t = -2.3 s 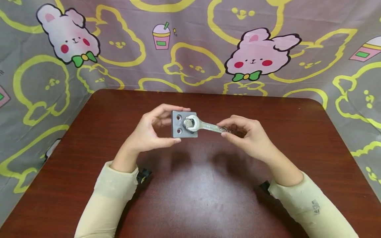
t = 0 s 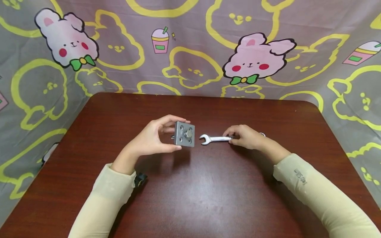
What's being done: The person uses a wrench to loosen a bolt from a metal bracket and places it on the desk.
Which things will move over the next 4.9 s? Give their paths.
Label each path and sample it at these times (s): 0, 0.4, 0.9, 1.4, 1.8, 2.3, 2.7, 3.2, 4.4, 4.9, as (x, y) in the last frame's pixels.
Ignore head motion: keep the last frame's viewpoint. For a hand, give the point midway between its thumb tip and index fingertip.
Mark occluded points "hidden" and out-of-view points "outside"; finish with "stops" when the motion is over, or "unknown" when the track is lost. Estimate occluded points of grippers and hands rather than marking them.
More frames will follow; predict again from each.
gray square metal bracket: (185, 134) (184, 135) (185, 136) (193, 132) (194, 131) (194, 129) (194, 129) (194, 132) (197, 126) (196, 128)
silver hex bolt: (187, 134) (187, 135) (188, 136) (196, 131) (198, 131) (198, 129) (198, 129) (198, 133) (200, 126) (200, 127)
left hand: (183, 134) (183, 135) (184, 136) (190, 133) (194, 132) (194, 130) (194, 130) (196, 133) (196, 127) (195, 129)
right hand: (227, 140) (227, 137) (228, 131) (207, 130) (198, 128) (198, 127) (199, 128) (199, 131) (203, 129) (201, 128)

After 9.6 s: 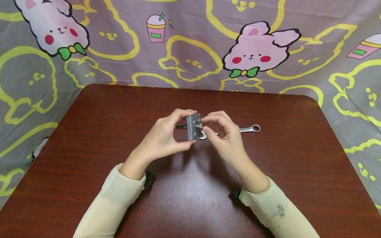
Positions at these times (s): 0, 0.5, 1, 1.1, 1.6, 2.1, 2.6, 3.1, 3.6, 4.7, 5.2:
right hand: (202, 126) (199, 128) (200, 128) (201, 129) (201, 134) (203, 133) (206, 130) (203, 127) (204, 128) (205, 130) (204, 127)

